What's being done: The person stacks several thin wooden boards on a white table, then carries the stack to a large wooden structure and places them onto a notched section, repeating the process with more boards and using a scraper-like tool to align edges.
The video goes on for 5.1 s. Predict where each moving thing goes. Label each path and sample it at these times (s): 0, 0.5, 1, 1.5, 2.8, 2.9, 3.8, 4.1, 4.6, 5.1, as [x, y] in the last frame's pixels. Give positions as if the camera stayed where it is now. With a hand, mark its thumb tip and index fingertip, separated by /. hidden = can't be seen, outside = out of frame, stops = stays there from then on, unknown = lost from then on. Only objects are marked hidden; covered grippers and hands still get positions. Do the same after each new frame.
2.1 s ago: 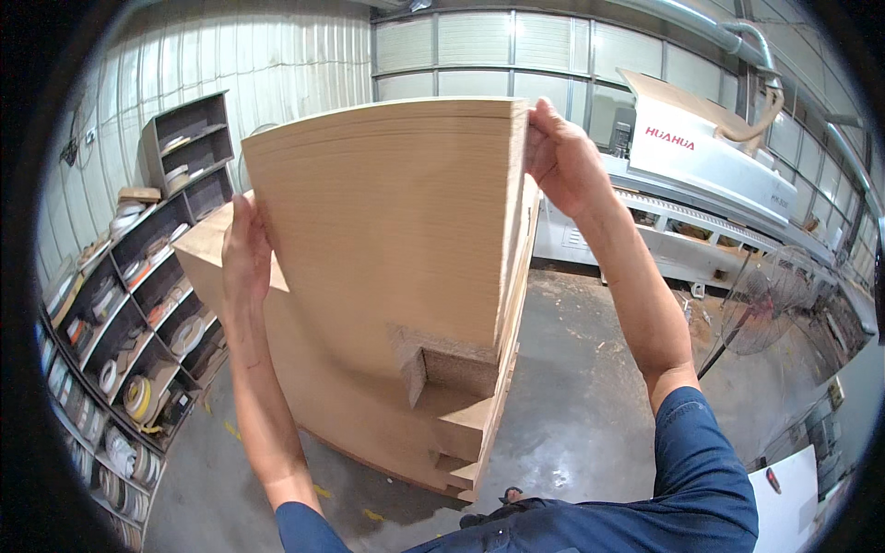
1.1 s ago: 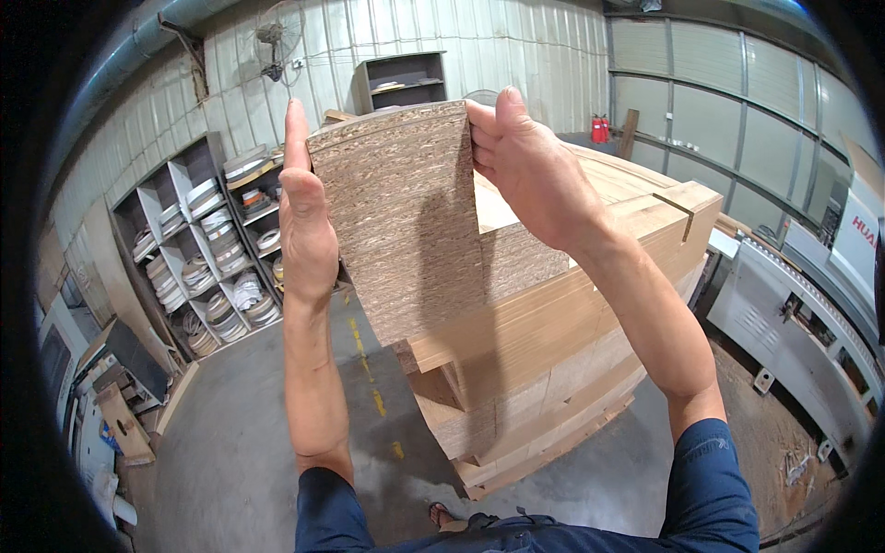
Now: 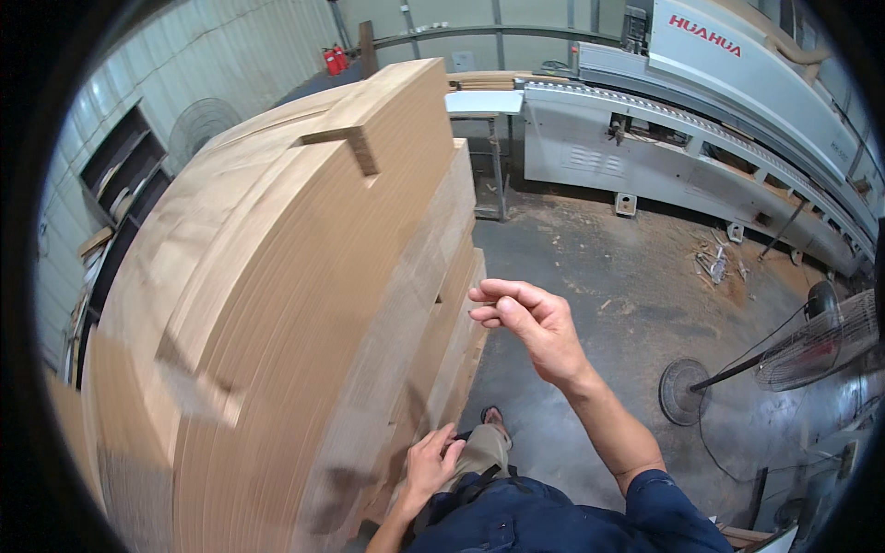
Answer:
left hand: [462, 443]/[453, 425] [536, 256]/[531, 245] [536, 157]/[528, 157] [467, 117]/[460, 120] [409, 88]/[405, 96] [408, 88]/[405, 97] [407, 97]/[411, 100] [407, 99]/[411, 103] [413, 98]/[415, 105] [413, 104]/[411, 97]
right hand: [502, 301]/[483, 283] [594, 204]/[586, 207] [561, 143]/[556, 150] [514, 107]/[511, 113] [440, 89]/[449, 94] [441, 89]/[448, 95] [442, 93]/[458, 103] [446, 97]/[455, 105] [448, 96]/[459, 105] [449, 99]/[464, 88]

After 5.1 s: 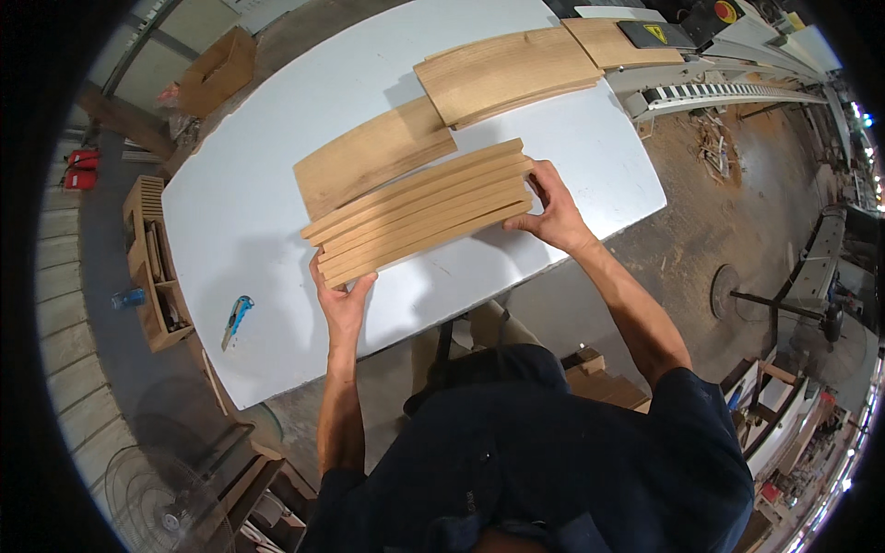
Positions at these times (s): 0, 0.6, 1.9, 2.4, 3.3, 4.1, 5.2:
stack of thin wooden boards: [422, 214] [439, 220] [631, 388] [718, 390] [775, 426] [759, 548] outside
left hand: [372, 274]/[330, 245] [377, 285]/[339, 253] [545, 294]/[550, 264] [726, 310]/[720, 301] [787, 391]/[779, 392] [768, 534]/[757, 537] outside
right hand: [506, 233]/[512, 160] [497, 250]/[520, 160] [617, 419]/[640, 388] [686, 419]/[685, 408] [756, 452]/[746, 453] outside outside

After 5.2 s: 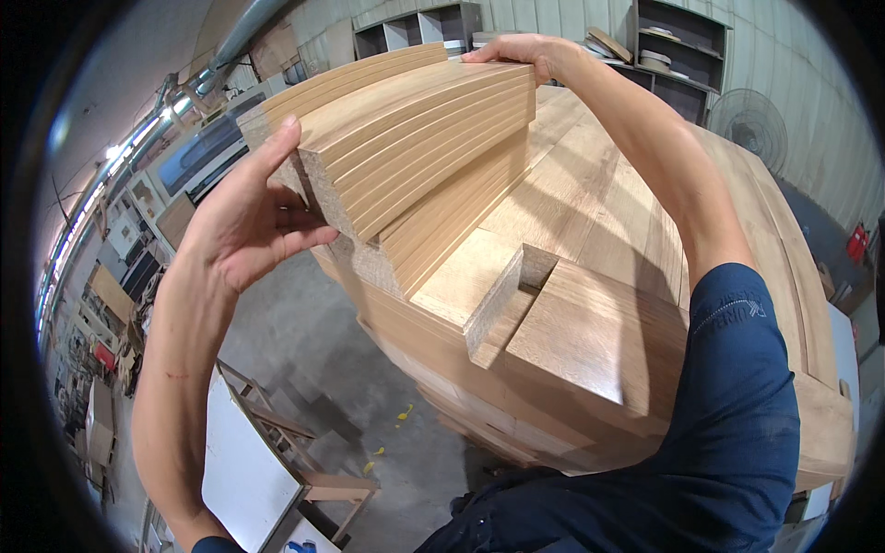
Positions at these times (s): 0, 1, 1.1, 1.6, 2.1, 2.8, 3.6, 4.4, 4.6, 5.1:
stack of thin wooden boards: [415, 131] [360, 151] [360, 152] [333, 153] [422, 110] [338, 156] stops
left hand: [294, 117]/[301, 175] [425, 207]/[333, 190] [434, 203]/[340, 189] [337, 213]/[283, 190] unknown
right hand: [463, 58]/[466, 72] [534, 121]/[523, 114] [531, 119]/[521, 112] [560, 59]/[513, 94] [537, 56]/[489, 88] [528, 90]/[504, 104] [556, 79]/[528, 98] [590, 62]/[558, 91] [646, 79]/[609, 108] [502, 115]/[530, 124]

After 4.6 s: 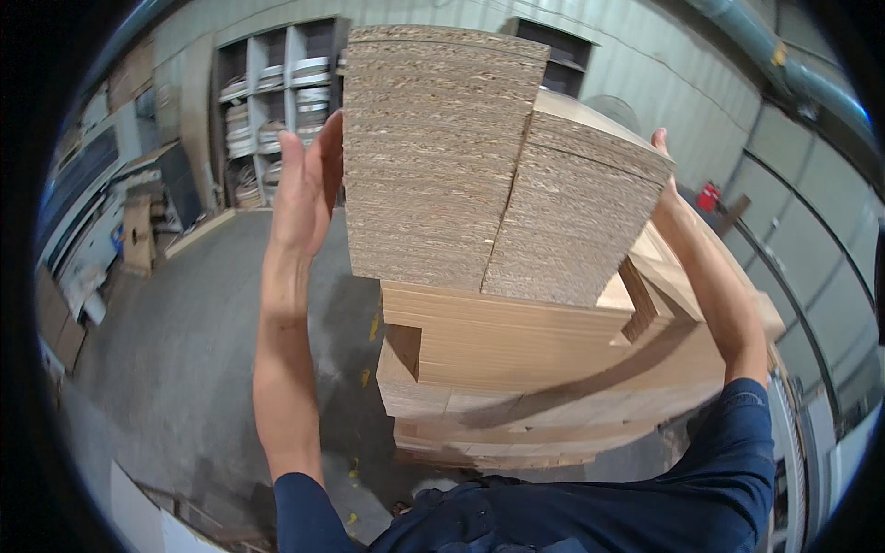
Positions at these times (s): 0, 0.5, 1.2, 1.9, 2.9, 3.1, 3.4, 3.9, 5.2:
left hand: [276, 133]/[339, 118] [312, 100]/[377, 93] [534, 253]/[463, 42] [617, 262]/[635, 143] [576, 317]/[579, 186] [299, 153]/[323, 99] [321, 144]/[378, 135] [311, 166]/[383, 145] [296, 98]/[385, 86]
right hand: [657, 129]/[608, 138] [673, 164]/[604, 153] [744, 207]/[688, 161] [680, 184]/[614, 153] [675, 184]/[598, 160] [670, 185]/[595, 170] [662, 181]/[593, 173] [658, 186]/[595, 184] [676, 151]/[592, 140]

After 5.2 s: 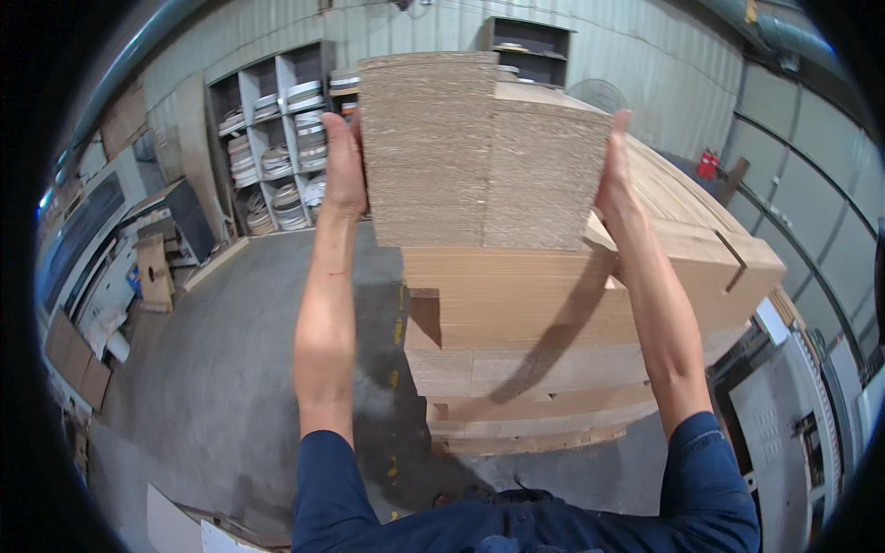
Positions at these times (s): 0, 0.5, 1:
left hand: [329, 113]/[393, 99] [325, 106]/[386, 83] [316, 80]/[373, 51]

